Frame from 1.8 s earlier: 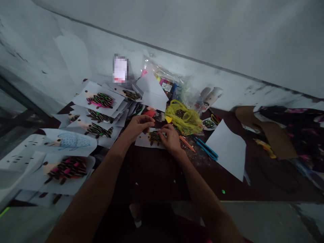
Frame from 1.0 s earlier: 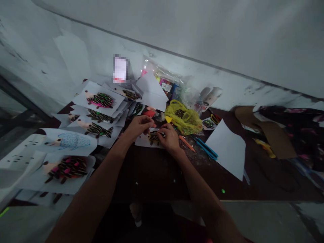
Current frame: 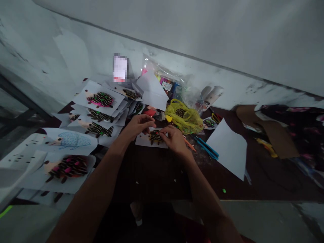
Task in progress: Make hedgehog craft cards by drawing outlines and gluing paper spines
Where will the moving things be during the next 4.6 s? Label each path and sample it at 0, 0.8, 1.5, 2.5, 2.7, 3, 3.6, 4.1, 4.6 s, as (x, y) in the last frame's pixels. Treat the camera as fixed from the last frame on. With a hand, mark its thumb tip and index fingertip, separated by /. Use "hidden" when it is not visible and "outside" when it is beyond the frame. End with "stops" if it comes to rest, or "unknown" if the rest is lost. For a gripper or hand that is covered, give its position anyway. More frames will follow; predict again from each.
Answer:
small plastic bag of red clay: (151, 112) (151, 112) (151, 112) (153, 124) (155, 126) stops
left hand: (156, 123)/(154, 122) (154, 122)/(152, 121) (150, 119)/(149, 119) (156, 121)/(153, 119) (157, 125)/(157, 121) (158, 126)/(158, 121) stops
right hand: (159, 133)/(158, 134) (162, 133)/(159, 134) (161, 117)/(164, 115) (162, 123)/(160, 120) (163, 123)/(163, 123) (164, 124)/(164, 124) (162, 126)/(163, 129) (162, 128)/(161, 127) (160, 129)/(156, 129)

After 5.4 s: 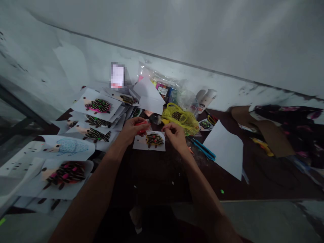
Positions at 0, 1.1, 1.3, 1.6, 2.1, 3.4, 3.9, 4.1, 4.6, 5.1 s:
right hand: (165, 128)/(164, 129) (161, 134)/(159, 135) stops

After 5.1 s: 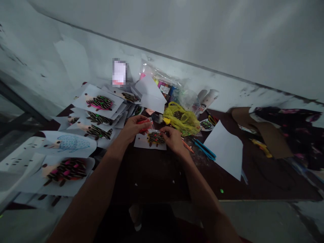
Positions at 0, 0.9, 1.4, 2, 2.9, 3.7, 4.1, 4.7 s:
small plastic bag of red clay: (145, 126) (148, 137) (147, 137) (146, 137) (144, 133) stops
left hand: (154, 123)/(149, 122) (159, 131)/(156, 133) unknown
right hand: (162, 133)/(158, 133) (162, 125)/(160, 124) (156, 131)/(157, 124) (160, 129)/(157, 129) (160, 133)/(158, 134) (158, 134)/(156, 134) (157, 135)/(156, 136) (162, 132)/(160, 134)

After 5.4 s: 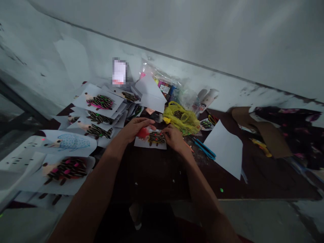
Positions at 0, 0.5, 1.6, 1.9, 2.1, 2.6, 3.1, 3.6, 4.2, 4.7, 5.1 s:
small plastic bag of red clay: (144, 132) (144, 132) (144, 133) (145, 133) (144, 133) (144, 133) (146, 133) (151, 129) stops
left hand: (153, 120)/(155, 123) (153, 120)/(155, 123) (154, 122)/(155, 124) (154, 122)/(155, 124) (154, 122)/(155, 124) (154, 122)/(155, 124) (154, 120)/(156, 123) (155, 130)/(156, 123) (155, 131)/(156, 125) (156, 130)/(156, 124) (156, 128)/(156, 125)

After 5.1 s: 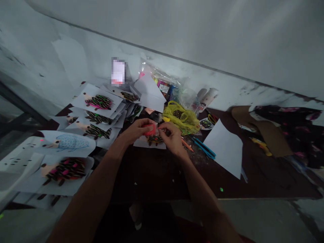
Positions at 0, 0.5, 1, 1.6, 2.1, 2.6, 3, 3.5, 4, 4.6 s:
small plastic bag of red clay: (151, 130) (145, 125) (145, 125) (144, 125) (143, 124) (144, 125) (144, 125) (143, 126) (134, 140) (136, 141)
left hand: (155, 128)/(155, 125) (151, 120)/(149, 118) (151, 120)/(149, 119) (150, 120)/(148, 120) (149, 119)/(147, 119) (149, 120)/(148, 119) (149, 120)/(148, 120) (147, 116)/(147, 120) (138, 130)/(140, 128) (139, 130)/(140, 131)
right hand: (161, 129)/(159, 130) (164, 128)/(162, 130) (164, 125)/(167, 133) (166, 130)/(165, 134) (163, 136)/(163, 138) (162, 136)/(159, 136) (161, 136)/(158, 136) (169, 133)/(163, 132) (167, 132)/(164, 130) (167, 131)/(165, 130)

